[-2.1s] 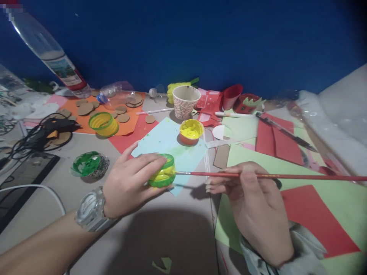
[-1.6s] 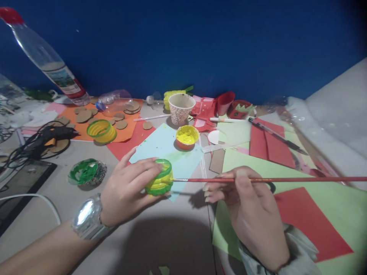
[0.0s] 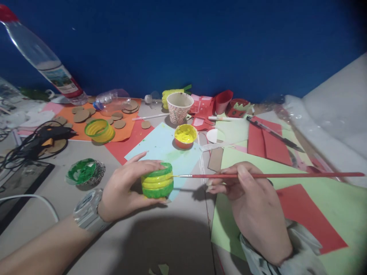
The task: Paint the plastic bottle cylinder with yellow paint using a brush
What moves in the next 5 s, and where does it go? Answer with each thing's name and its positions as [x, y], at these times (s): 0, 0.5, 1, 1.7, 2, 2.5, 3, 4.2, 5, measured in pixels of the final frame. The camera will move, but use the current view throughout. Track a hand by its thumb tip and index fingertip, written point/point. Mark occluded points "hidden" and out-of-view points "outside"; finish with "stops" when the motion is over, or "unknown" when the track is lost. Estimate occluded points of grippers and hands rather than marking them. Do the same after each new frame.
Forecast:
green and yellow striped plastic bottle cylinder: [157, 181] [157, 181] [158, 186] [157, 187] [157, 183] [156, 178] [156, 177] [158, 179] [154, 171]
long red paintbrush: [266, 176] [265, 181] [249, 183] [226, 179] [235, 179] [255, 176] [255, 184] [261, 191] [272, 186]
left hand: [162, 199]/[161, 171] [162, 199]/[162, 170] [162, 207]/[163, 175] [163, 210]/[160, 176] [162, 202]/[163, 172] [163, 195]/[159, 166] [164, 192]/[158, 164] [163, 194]/[160, 171] [159, 185]/[160, 156]
right hand: [236, 164]/[229, 173] [236, 169]/[228, 179] [225, 175]/[219, 183] [222, 170]/[218, 180] [222, 172]/[216, 181] [233, 165]/[226, 174] [239, 172]/[229, 181] [239, 178]/[228, 182] [248, 172]/[240, 180]

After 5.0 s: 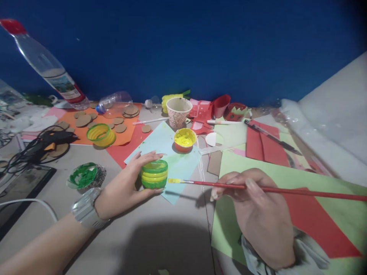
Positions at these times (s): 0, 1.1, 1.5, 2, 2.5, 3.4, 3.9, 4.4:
green and yellow striped plastic bottle cylinder: [154, 174] [151, 180] [151, 180] [152, 179] [152, 181] stops
long red paintbrush: [267, 189] [263, 202] [261, 206] [254, 211] [248, 197] [246, 203] [245, 191] [244, 192]
left hand: [159, 189]/[160, 159] [162, 193]/[162, 165] [163, 192]/[164, 167] [164, 193]/[165, 166] [164, 195]/[164, 167] [166, 198]/[165, 167] [164, 204]/[165, 171] [165, 203]/[165, 170]
right hand: [244, 175]/[237, 184] [224, 188]/[210, 189] [221, 193]/[209, 192] [225, 199]/[210, 196] [214, 190]/[207, 191] [222, 193]/[215, 195] [214, 182]/[211, 188] [216, 183]/[211, 189]

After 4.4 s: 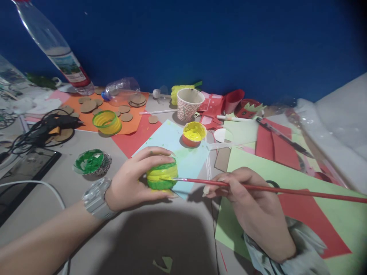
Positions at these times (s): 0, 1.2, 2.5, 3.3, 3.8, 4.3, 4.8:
long red paintbrush: [264, 189] [265, 188] [266, 188] [269, 185] [269, 185] [276, 189] [295, 194]
left hand: [173, 195]/[175, 161] [173, 184]/[171, 156] stops
right hand: [231, 178]/[225, 184] [234, 178]/[229, 180] [238, 177]/[236, 182] [236, 174]/[231, 178] [236, 173]/[229, 175] [234, 175]/[229, 176] [233, 176]/[227, 179]

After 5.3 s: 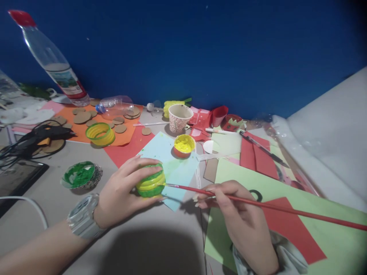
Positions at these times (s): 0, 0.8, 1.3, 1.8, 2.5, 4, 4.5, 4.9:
green and yellow striped plastic bottle cylinder: [151, 182] [150, 181] [151, 181] [149, 174] [153, 180] [153, 183] stops
long red paintbrush: [263, 205] [263, 201] [263, 199] [269, 197] [264, 206] [247, 213] [242, 228] [240, 231]
left hand: [160, 194]/[161, 169] [160, 192]/[160, 168] [159, 194]/[161, 169] [157, 185]/[155, 165] [158, 195]/[163, 164] [163, 198]/[167, 171] stops
right hand: [215, 189]/[210, 194] [224, 187]/[217, 192] [219, 183]/[215, 186] [231, 180]/[227, 185] [214, 187]/[208, 192] [210, 200]/[203, 199] [204, 214]/[198, 208] [211, 216]/[205, 214]

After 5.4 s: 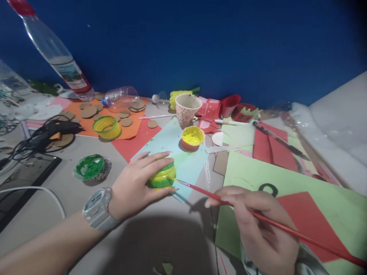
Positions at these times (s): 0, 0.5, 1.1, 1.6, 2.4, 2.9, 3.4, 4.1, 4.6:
long red paintbrush: [266, 220] [275, 207] [272, 206] [267, 211] [265, 210] [262, 217] [266, 207] [274, 205] [278, 205]
right hand: [233, 203]/[226, 202] [233, 188]/[224, 190] [228, 188]/[223, 187] [229, 195]/[222, 192] [231, 199]/[226, 194] [229, 205]/[223, 200] [237, 195]/[232, 194] [236, 190]/[230, 192] [245, 191]/[240, 195]

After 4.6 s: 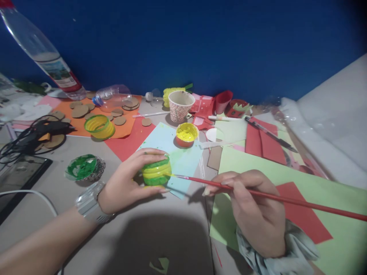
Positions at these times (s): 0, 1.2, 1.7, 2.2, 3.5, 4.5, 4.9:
long red paintbrush: [265, 195] [270, 184] [247, 181] [236, 170] [247, 170] [253, 170] [255, 169]
left hand: [166, 189]/[167, 158] [164, 184]/[165, 154] [164, 182]/[168, 154] [165, 185]/[169, 161] [165, 188]/[169, 160] [165, 198]/[165, 164] [166, 196]/[168, 162]
right hand: [235, 183]/[230, 187] [237, 173]/[231, 178] [216, 174]/[204, 177] [214, 162]/[205, 170] [234, 160]/[222, 170] [240, 159]/[228, 169] [238, 159]/[226, 168]

